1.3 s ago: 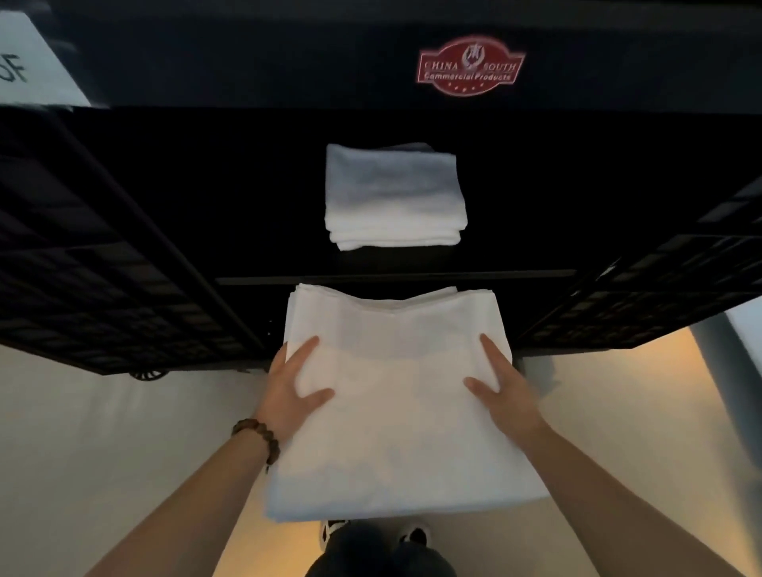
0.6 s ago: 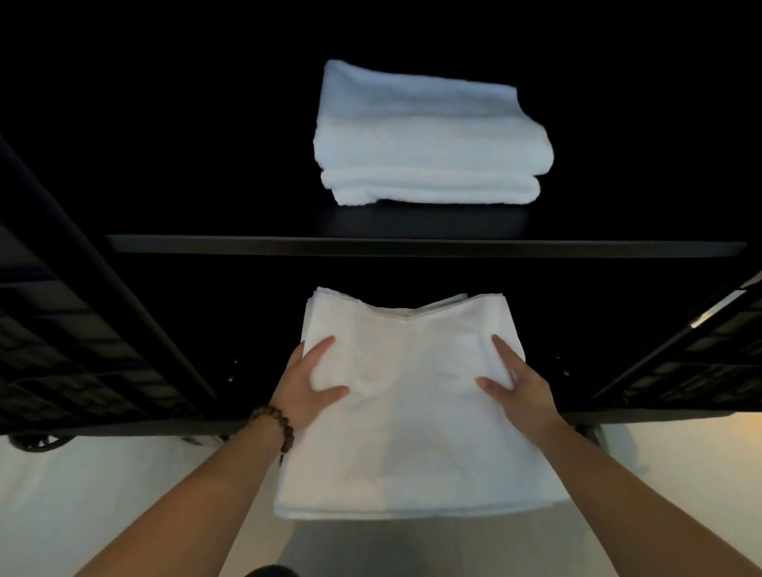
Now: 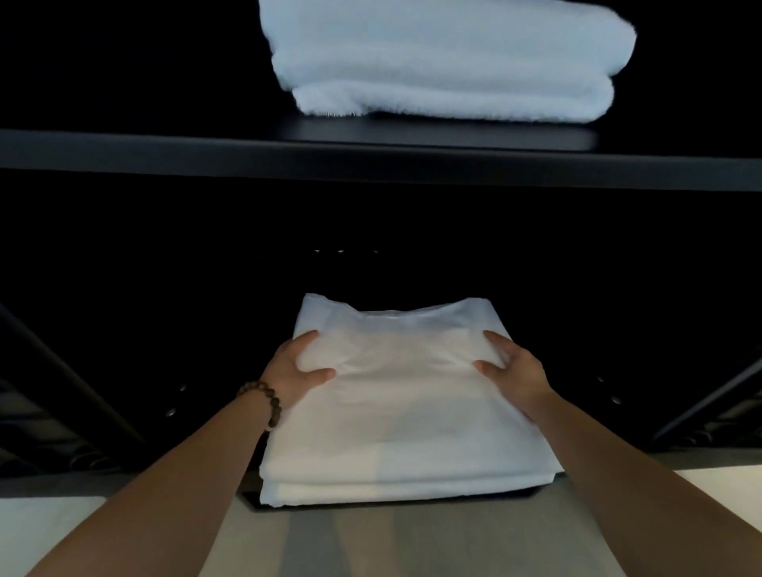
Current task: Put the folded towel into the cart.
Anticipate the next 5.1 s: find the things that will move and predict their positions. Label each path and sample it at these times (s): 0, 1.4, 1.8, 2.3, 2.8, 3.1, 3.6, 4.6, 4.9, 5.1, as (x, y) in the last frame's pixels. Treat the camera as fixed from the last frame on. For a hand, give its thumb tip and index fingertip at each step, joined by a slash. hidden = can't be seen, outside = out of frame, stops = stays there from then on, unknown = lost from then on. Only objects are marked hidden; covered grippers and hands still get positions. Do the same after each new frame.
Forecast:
folded white towel: (405, 402) (409, 397) (406, 408) (414, 397) (414, 393) (413, 372) (409, 356) (401, 331) (400, 330) (407, 328)
left hand: (335, 368)/(317, 328) (368, 382)/(352, 350) (387, 478)/(363, 404) (345, 514)/(358, 425) (340, 493)/(359, 410) (349, 444)/(358, 380) (378, 420)/(361, 365) (393, 338)/(390, 309) (365, 344)/(343, 316) (335, 344)/(312, 318)
right hand: (475, 358)/(487, 328) (391, 391)/(389, 363) (407, 455)/(416, 401) (436, 500)/(427, 426) (438, 486)/(429, 407) (441, 437)/(431, 375) (425, 412)/(433, 368) (390, 331)/(388, 306) (423, 339)/(431, 315) (481, 348)/(498, 329)

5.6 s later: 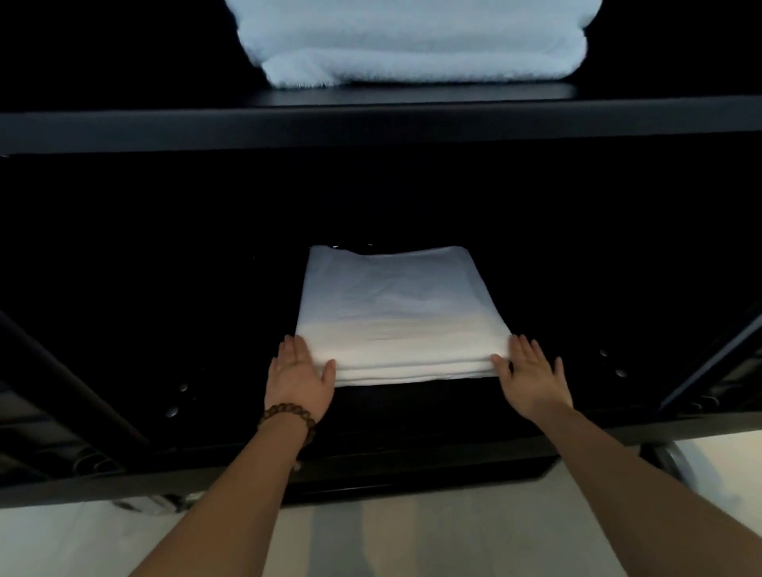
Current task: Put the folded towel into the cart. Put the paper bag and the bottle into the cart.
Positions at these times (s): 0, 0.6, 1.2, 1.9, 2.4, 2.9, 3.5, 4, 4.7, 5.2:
left hand: (330, 356)/(296, 333) (443, 305)/(410, 270) unknown
right hand: (496, 353)/(516, 333) (558, 321)/(570, 294) unknown

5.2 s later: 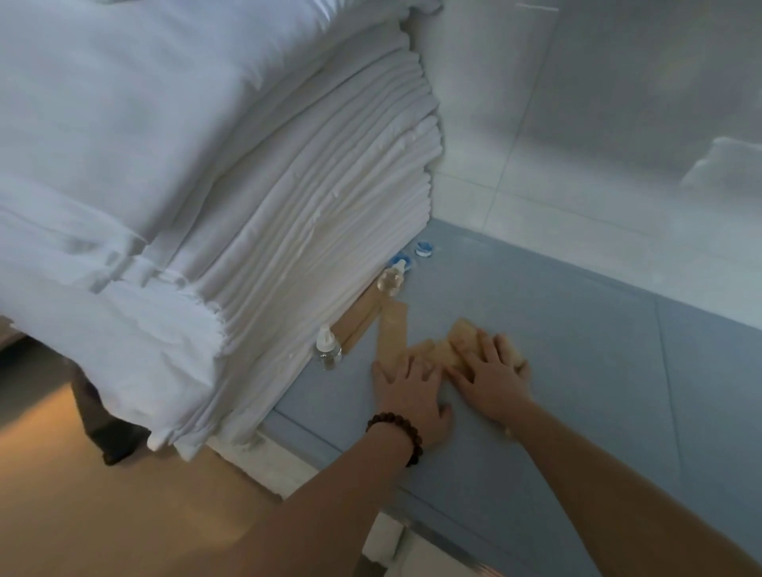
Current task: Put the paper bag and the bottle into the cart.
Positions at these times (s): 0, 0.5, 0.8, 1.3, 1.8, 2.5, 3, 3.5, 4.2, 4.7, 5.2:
rectangular brown paper bag: (420, 357) (422, 404) (422, 404) (422, 404) (439, 491) (443, 499) (461, 494) (477, 433) outside hidden hidden
narrow brown paper bag: hidden hidden hidden (413, 344) (411, 402) (414, 424) (421, 435) (421, 408) hidden hidden hidden
long brown paper sleeve: (357, 316) (371, 306) (372, 303) (391, 316) (382, 364) (387, 377) (387, 377) (387, 377) (387, 377) hidden hidden
rectangular brown paper bag: (510, 363) (515, 384) (519, 396) (525, 418) (525, 418) (525, 418) (525, 418) (525, 418) (525, 418) hidden hidden
pair of square brown paper bags: (461, 344) (492, 367) (492, 367) (492, 367) (492, 367) (492, 367) (492, 367) (492, 367) (492, 367) hidden hidden
left hand: (449, 400)/(437, 359) (406, 334)/(381, 304) (402, 336)/(380, 309) (421, 375)/(409, 344) (417, 460)/(408, 406) (430, 537)/(434, 450) (410, 518)/(440, 492) (424, 463)/(449, 442) unknown
right hand: (447, 366)/(453, 338) (413, 341)/(404, 314) (405, 343)/(391, 315) (434, 372)/(417, 343) (423, 445)/(420, 398) (446, 537)/(450, 459) (494, 554)/(482, 500) (515, 462)/(507, 438) outside unknown

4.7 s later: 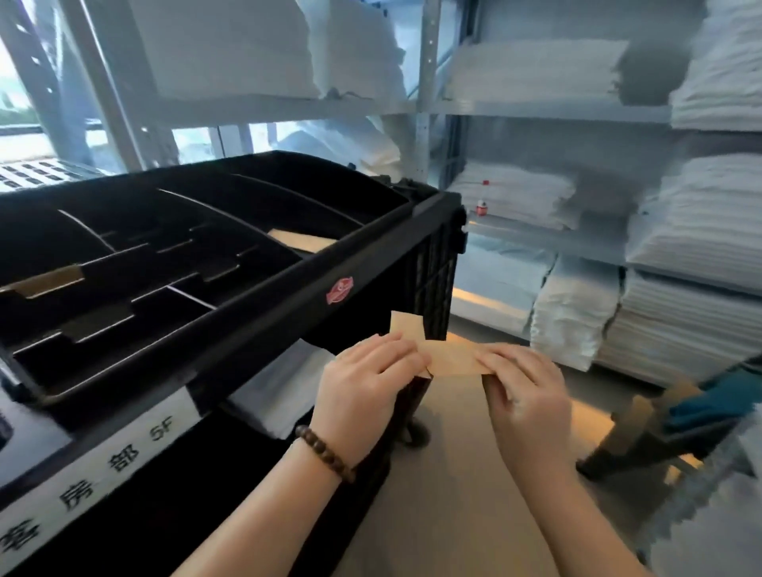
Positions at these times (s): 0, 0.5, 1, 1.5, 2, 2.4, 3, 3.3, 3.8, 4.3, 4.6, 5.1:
rectangular brown paper bag: (458, 358) (294, 265) (245, 234) (236, 259) (238, 286) (246, 289) stops
narrow brown paper bag: (407, 330) (233, 243) (181, 231) (154, 228) (166, 235) (185, 249) (191, 241) (230, 221) (296, 195) (298, 220) (289, 227) (283, 234)
left hand: (416, 367)/(422, 357) (240, 271)/(249, 266) (187, 247)/(192, 240) (164, 235)/(165, 231) (173, 242)/(174, 237) (167, 237)/(173, 239) (173, 232)/(174, 235) (225, 208)/(224, 214) (304, 192)/(305, 194) (302, 208)/(304, 211) (298, 226)/(304, 232) (308, 225)/(303, 230)
right hand: (489, 363)/(484, 354) (316, 262)/(318, 249) (276, 223)/(267, 225) (258, 251)/(254, 249) (244, 275)/(240, 282) (236, 255)/(219, 239) (225, 231)/(228, 231) (251, 216)/(252, 215) (309, 196)/(305, 189) (304, 211)/(303, 218) (305, 221)/(306, 232) (303, 240)/(291, 245)

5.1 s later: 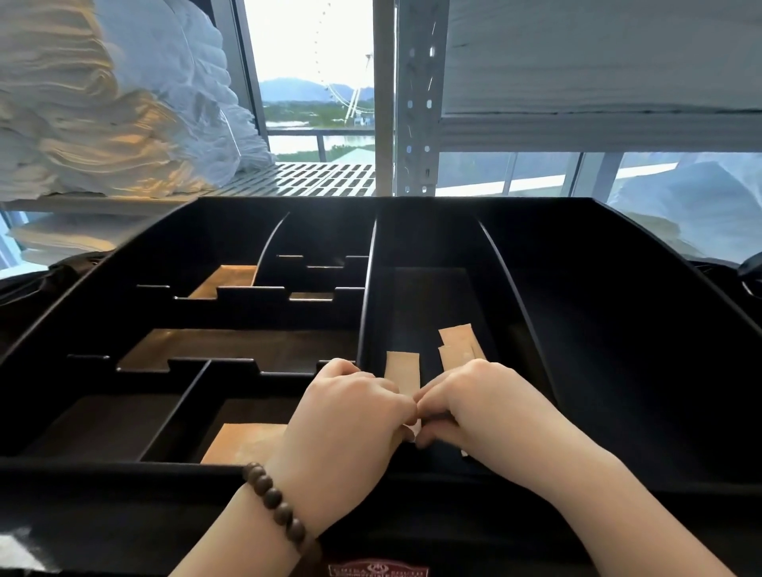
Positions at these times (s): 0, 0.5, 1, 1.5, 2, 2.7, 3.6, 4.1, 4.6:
narrow brown paper bag: (402, 378) (399, 395) (396, 412) (396, 412) hidden hidden hidden hidden hidden
left hand: (426, 405)/(430, 399) (445, 381)/(433, 345) outside outside unknown
right hand: (402, 422)/(391, 410) (463, 377)/(469, 335) outside unknown

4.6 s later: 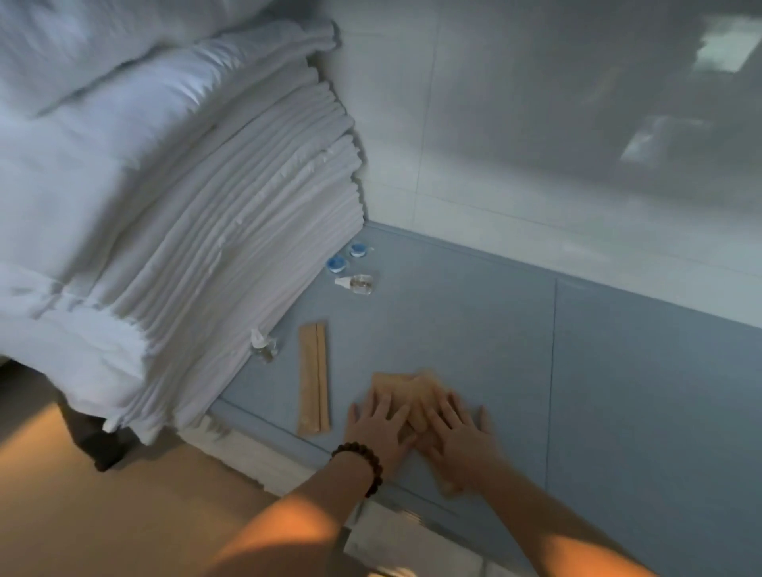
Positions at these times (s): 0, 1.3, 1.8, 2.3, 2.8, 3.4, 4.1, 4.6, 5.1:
rectangular brown paper bag: (445, 466) (452, 511) (430, 467) (317, 483) outside hidden hidden hidden hidden
pair of square brown paper bags: (408, 396) (401, 478) (377, 445) (220, 518) hidden hidden hidden hidden hidden
left hand: (414, 430)/(405, 398) (384, 487)/(408, 465) (343, 475)/(362, 453) (190, 563)/(206, 515) unknown
right hand: (422, 437)/(426, 399) (463, 564)/(454, 529) (448, 497)/(439, 479) (356, 496)/(329, 473) outside unknown

